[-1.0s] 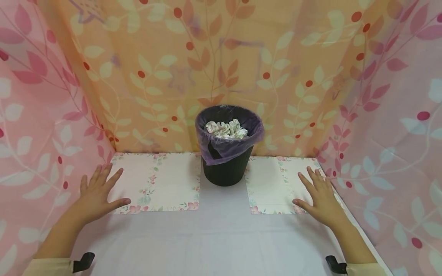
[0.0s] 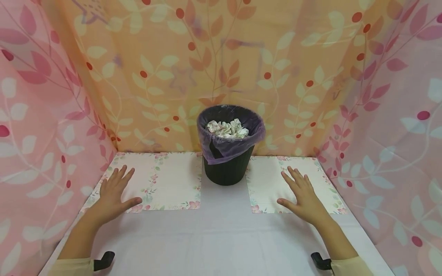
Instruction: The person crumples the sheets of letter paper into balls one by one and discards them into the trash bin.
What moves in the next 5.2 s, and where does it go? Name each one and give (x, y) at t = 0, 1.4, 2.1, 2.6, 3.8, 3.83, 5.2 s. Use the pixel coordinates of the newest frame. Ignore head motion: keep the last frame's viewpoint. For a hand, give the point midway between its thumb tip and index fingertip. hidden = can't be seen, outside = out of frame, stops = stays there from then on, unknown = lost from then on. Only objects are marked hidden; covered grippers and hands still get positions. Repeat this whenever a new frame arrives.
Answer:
left hand: (135, 185) (142, 191) (145, 195) (145, 196) (149, 198) (149, 198) unknown
right hand: (280, 189) (240, 190) (219, 189) (202, 187) (185, 177) stops

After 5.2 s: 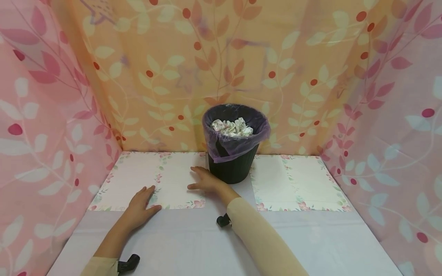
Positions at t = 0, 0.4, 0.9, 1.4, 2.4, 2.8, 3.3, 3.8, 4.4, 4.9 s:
white floral-bordered letter paper: (181, 179) (181, 179) (181, 179) (181, 179) (177, 189) (176, 187) (173, 186) (174, 187) (195, 191) (217, 187)
right hand: (188, 178) (187, 178) (188, 175) (188, 178) (186, 178) (185, 176) (184, 176) (188, 181) (210, 191) (232, 187)

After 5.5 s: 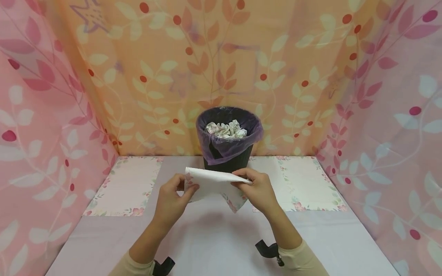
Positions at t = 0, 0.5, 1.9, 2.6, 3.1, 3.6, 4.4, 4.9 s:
white floral-bordered letter paper: (214, 186) (211, 181) (212, 190) (208, 189) (213, 197) (211, 199) (208, 189) (211, 191)
left hand: (195, 187) (207, 191) (208, 190) (209, 193) (209, 202) (208, 199) (204, 189) (204, 195)
right hand: (231, 181) (223, 176) (218, 195) (216, 193) (211, 194) (210, 200) (210, 195) (213, 197)

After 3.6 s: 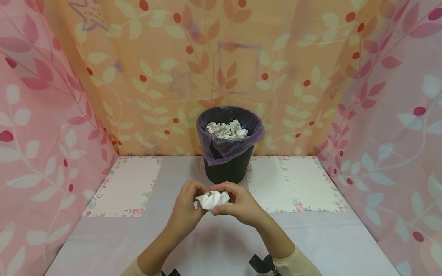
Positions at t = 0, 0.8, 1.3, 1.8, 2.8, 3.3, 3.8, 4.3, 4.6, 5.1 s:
white floral-bordered letter paper: (212, 200) (208, 191) (212, 193) (219, 197) (213, 199) (215, 193) (210, 191) (212, 195) (212, 195) (216, 190)
left hand: (209, 201) (205, 190) (205, 197) (212, 197) (207, 196) (213, 196) (208, 190) (213, 196) (213, 200) (213, 193)
right hand: (211, 202) (211, 197) (214, 198) (218, 194) (212, 204) (217, 198) (213, 196) (211, 199) (210, 200) (217, 191)

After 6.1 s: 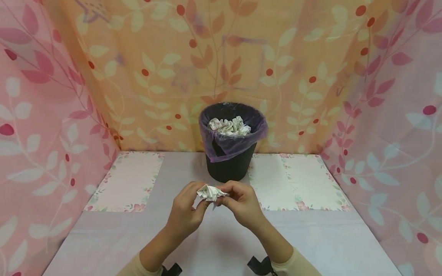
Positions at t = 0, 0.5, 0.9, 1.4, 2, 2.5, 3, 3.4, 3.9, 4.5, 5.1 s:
white floral-bordered letter paper: (211, 194) (216, 187) (214, 190) (208, 192) (218, 189) (210, 190) (210, 184) (212, 189) (214, 191) (220, 185) (227, 180)
left hand: (210, 193) (215, 193) (215, 192) (209, 193) (216, 192) (211, 194) (208, 190) (211, 194) (213, 196) (210, 186) (203, 150)
right hand: (214, 199) (216, 193) (212, 196) (213, 195) (221, 192) (213, 196) (211, 190) (211, 191) (213, 195) (219, 190) (225, 184)

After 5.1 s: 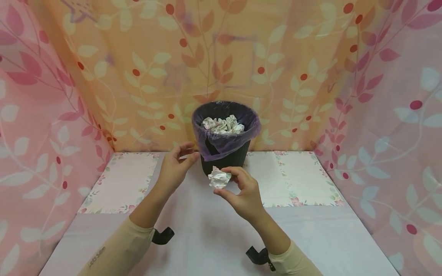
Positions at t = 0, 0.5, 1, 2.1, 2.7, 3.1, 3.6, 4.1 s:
white floral-bordered letter paper: (219, 179) (221, 177) (221, 176) (226, 169) (234, 147) (238, 128) (238, 103) (235, 90)
left hand: (196, 149) (196, 127) (202, 119) (205, 121) unknown
right hand: (217, 183) (220, 181) (220, 179) (225, 172) (235, 148) (239, 129) (238, 103) (237, 88)

